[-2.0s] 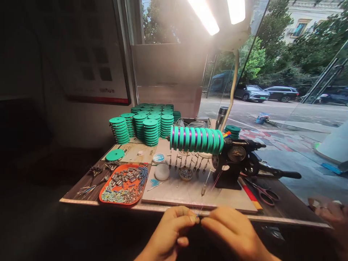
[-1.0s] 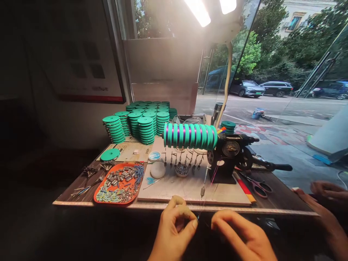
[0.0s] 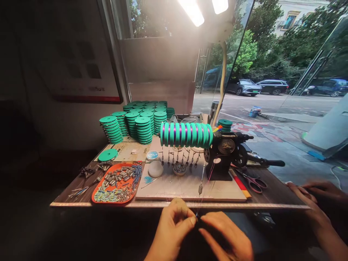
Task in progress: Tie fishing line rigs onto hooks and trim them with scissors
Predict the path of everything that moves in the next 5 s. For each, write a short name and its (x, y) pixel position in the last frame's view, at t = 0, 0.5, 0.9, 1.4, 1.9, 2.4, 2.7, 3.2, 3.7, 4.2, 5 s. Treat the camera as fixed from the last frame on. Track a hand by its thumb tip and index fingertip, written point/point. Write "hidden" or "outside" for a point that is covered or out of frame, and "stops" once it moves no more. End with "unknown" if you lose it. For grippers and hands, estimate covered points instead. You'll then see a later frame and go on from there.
left hand: (199, 215)/(193, 222) (201, 224)/(201, 226) (204, 224)/(202, 227) (203, 224)/(201, 226) (201, 223)/(201, 227) (192, 232)/(198, 226) (192, 233)/(198, 225) (191, 235)/(197, 224) (200, 225)/(195, 224) (201, 219)/(196, 222) (203, 211)/(202, 223)
right hand: (206, 230)/(202, 223) (212, 218)/(208, 221) (215, 222)/(204, 221) (210, 224)/(201, 223) (202, 215)/(202, 219) (200, 217)/(201, 222) (200, 215)/(200, 223) (199, 216)/(199, 223) (197, 217)/(195, 223) (199, 231)/(193, 231) (213, 205)/(212, 211)

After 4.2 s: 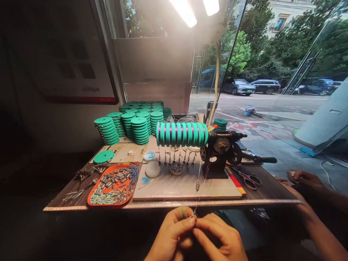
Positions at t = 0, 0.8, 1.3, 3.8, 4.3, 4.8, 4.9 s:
fishing line rig with metal sinker: (197, 186) (197, 186) (195, 185) hidden (196, 186) (183, 184) (183, 184)
left hand: (197, 218)/(193, 221) (199, 210)/(198, 222) (198, 207)/(191, 217) unknown
right hand: (196, 230)/(190, 231) (209, 203)/(207, 209) (202, 217)/(198, 219) (271, 204)/(266, 210) (247, 222)/(247, 219) unknown

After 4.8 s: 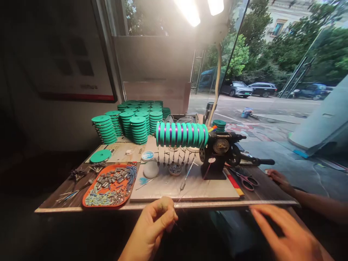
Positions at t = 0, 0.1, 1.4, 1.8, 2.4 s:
fishing line rig with metal sinker: (183, 186) (183, 185) hidden (191, 179) (185, 183)

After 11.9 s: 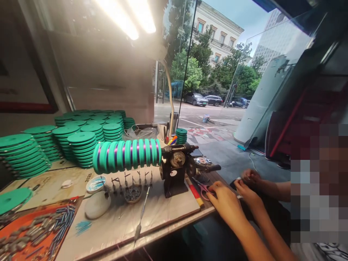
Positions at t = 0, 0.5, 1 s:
pink and black scissors: (202, 188) (207, 195) (207, 195)
right hand: (211, 191)/(208, 193) (215, 197)/(212, 192) (222, 207)/(220, 205)

